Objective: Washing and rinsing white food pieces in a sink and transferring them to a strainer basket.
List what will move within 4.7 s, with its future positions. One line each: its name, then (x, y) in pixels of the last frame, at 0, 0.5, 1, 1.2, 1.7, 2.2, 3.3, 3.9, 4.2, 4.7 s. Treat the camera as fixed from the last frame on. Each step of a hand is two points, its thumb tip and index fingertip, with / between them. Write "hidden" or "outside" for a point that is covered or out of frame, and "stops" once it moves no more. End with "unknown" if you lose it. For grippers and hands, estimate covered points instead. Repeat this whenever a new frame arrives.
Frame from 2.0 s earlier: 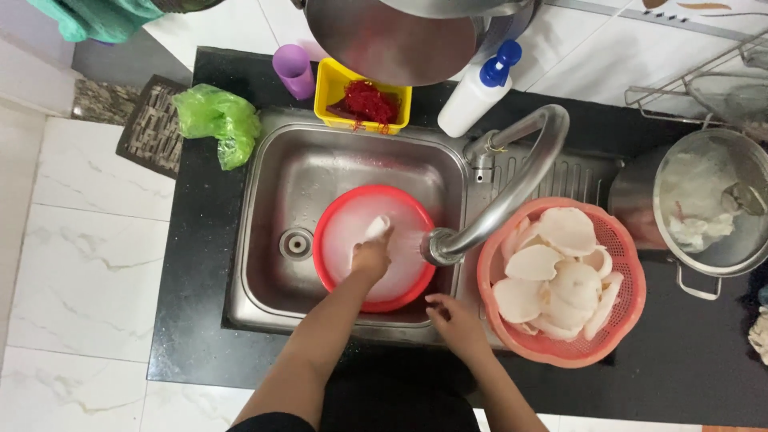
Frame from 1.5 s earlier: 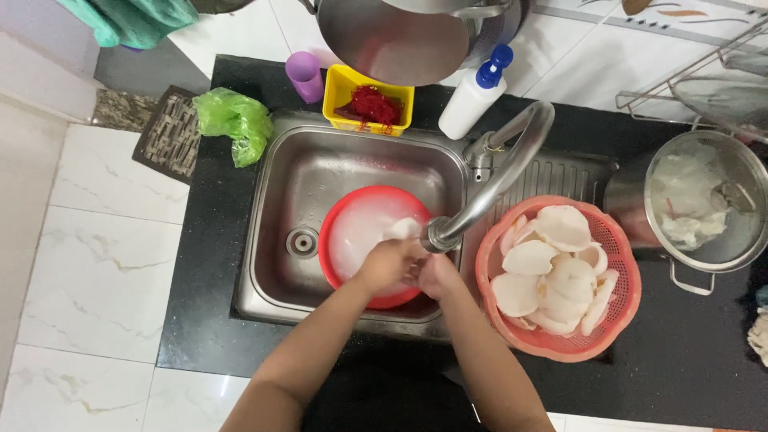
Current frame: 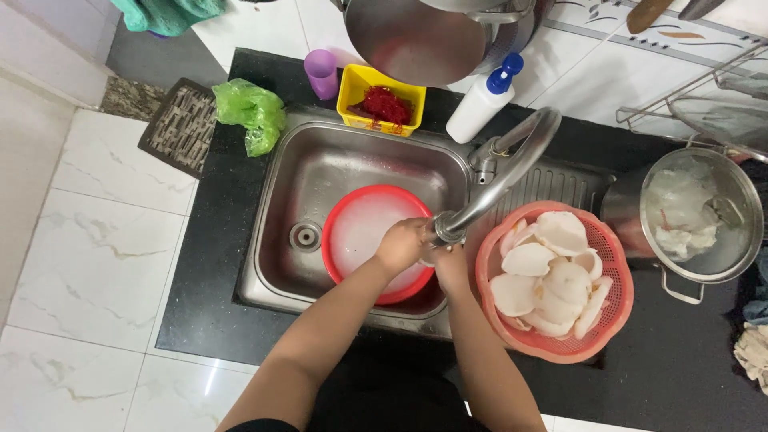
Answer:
white coconut flesh piece: (428, 250) (422, 244) (412, 244) (415, 245) (430, 250) (429, 249) (422, 256) (538, 266) (511, 258) (503, 277)
left hand: (430, 242)/(435, 235) (407, 235)/(411, 224) (405, 237)/(405, 220) (411, 236)/(411, 218) (421, 236)/(424, 225) (436, 233)/(439, 223) (406, 265)/(419, 237) (365, 270)/(364, 255) (368, 257)/(370, 237) (377, 255)/(375, 249)
right hand: (427, 245)/(433, 231) (430, 247)/(433, 234) (418, 239)/(436, 227) (415, 236)/(427, 232) (431, 245)/(439, 235) (417, 245)/(421, 239) (428, 229)/(424, 228) (519, 273)/(558, 261) (488, 285)/(494, 264) (481, 288)/(497, 270)

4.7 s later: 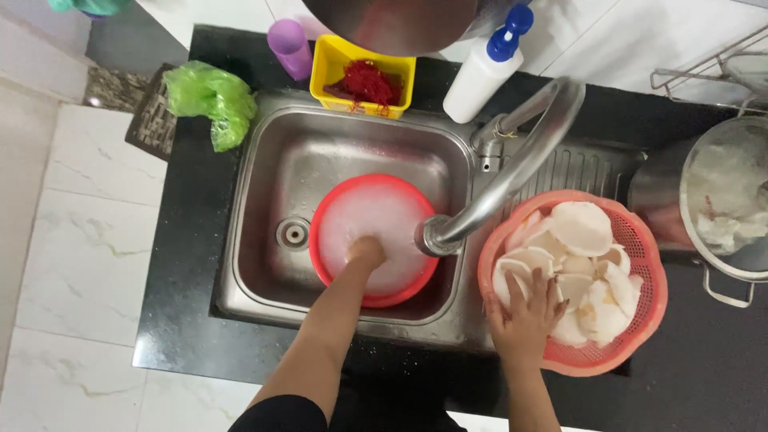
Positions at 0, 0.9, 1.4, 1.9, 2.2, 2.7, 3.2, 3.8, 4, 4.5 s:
white coconut flesh piece: hidden hidden (407, 236) (399, 256) (402, 262) (399, 266) (410, 275) (422, 271) (419, 267) (417, 264)
left hand: (376, 253)/(374, 246) (396, 257)/(401, 254) (389, 247)/(393, 241) (408, 229)/(418, 220) (407, 238)/(411, 225) (408, 240)/(412, 229) (413, 248)/(416, 242) (418, 245)/(417, 239) (424, 244)/(422, 239) (417, 261)/(420, 244)
right hand: (490, 298)/(509, 276) (499, 302)/(516, 282) (444, 312)/(448, 298) (416, 236)/(414, 231) (413, 238)/(411, 234) (414, 232)/(407, 228) (407, 258)/(412, 246) (426, 252)/(431, 248) stops

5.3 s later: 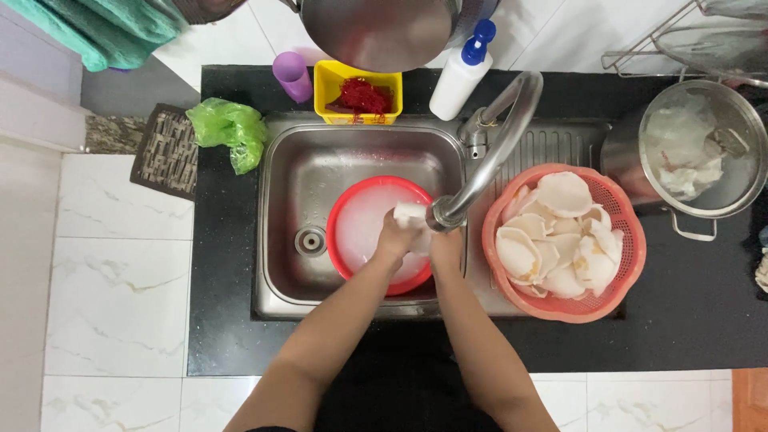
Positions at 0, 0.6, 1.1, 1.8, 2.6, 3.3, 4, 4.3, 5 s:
white coconut flesh piece: (413, 224) (426, 228) (425, 228) (434, 215) (422, 234) (442, 242) (562, 227) (563, 236) (569, 243)
left hand: (423, 220)/(398, 209) (418, 222)/(420, 211) (419, 223)/(424, 208) (429, 250)/(441, 240) (412, 204)/(410, 199) (442, 233)/(439, 210) (399, 241)/(395, 213) (396, 230)/(393, 217) (412, 232)/(410, 226)
right hand: (424, 217)/(433, 206) (446, 224)/(453, 216) (426, 213)/(439, 207) (443, 208)/(424, 200) (416, 219)/(415, 219) (436, 204)/(429, 210) (539, 229)/(575, 205) (555, 244)/(578, 219) (420, 229)/(430, 208)

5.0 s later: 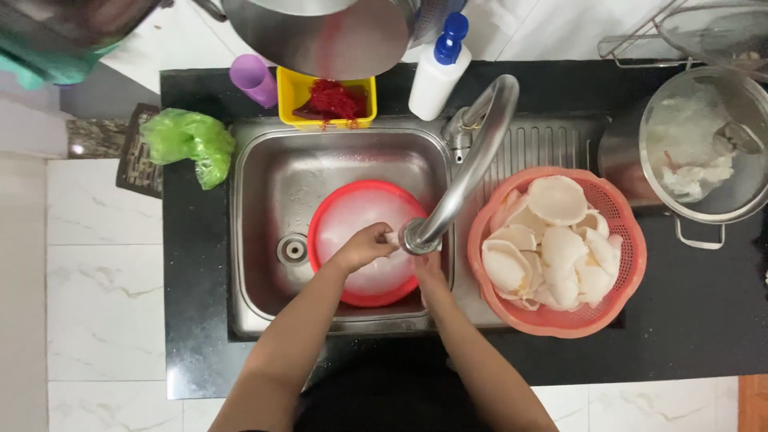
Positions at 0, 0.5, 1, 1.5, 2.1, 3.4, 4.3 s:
white coconut flesh piece: (394, 239) (407, 249) (402, 249) (410, 246) (396, 243) (405, 237) (402, 229)
left hand: (396, 247)/(394, 240) (398, 217)/(404, 218) (392, 217)/(397, 214) (407, 225)/(412, 218) (393, 235)/(393, 227) (403, 234)/(403, 219) (423, 246)/(406, 221)
right hand: (402, 249)/(413, 224) (417, 226)/(417, 227) (402, 246)/(405, 237) (404, 227)/(405, 229) (395, 237)/(414, 221) (407, 248)/(413, 228) (396, 234)/(402, 220)

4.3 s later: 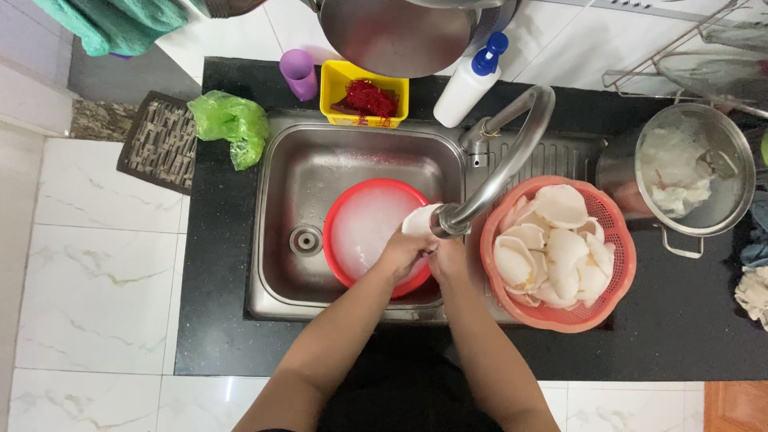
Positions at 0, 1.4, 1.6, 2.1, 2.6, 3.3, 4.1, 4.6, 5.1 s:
white coconut flesh piece: (420, 222) (429, 230) (428, 230) (421, 233) (412, 234) (604, 227) (593, 231) stops
left hand: (441, 237)/(423, 216) (424, 231)/(430, 237) (432, 244)/(434, 241) (402, 213)/(403, 219) (403, 217)/(409, 225) (427, 232)/(427, 232) (365, 247)/(359, 231) (374, 232)/(363, 220) (398, 229)/(401, 220)
right hand: (415, 225)/(420, 214) (425, 234)/(434, 234) (432, 242)/(439, 239) (421, 229)/(431, 211) (404, 232)/(413, 234) (608, 227)/(603, 211) (535, 291)/(538, 267) (439, 295)/(430, 285) (407, 242)/(416, 220)

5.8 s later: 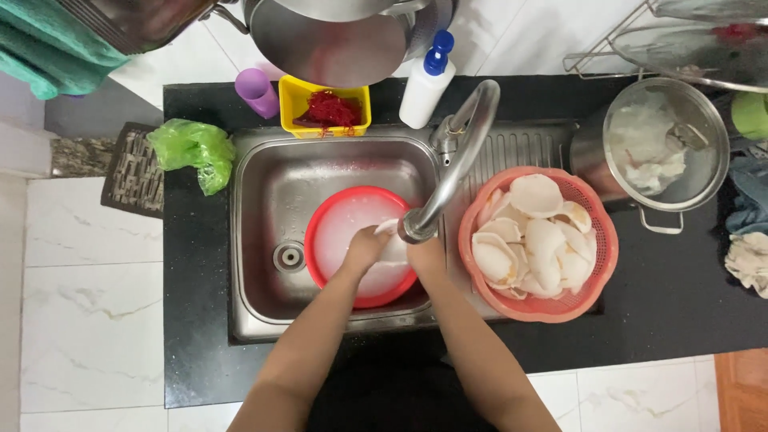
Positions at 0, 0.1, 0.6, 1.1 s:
white coconut flesh piece: (391, 241) (390, 239) (408, 254) (404, 252)
left hand: (396, 233)/(392, 230) (393, 222)/(390, 224) (407, 230)/(410, 229) (394, 229)/(394, 224)
right hand: (395, 223)/(402, 227) (395, 224)/(402, 231) (425, 233)/(415, 222) (390, 262)/(404, 241)

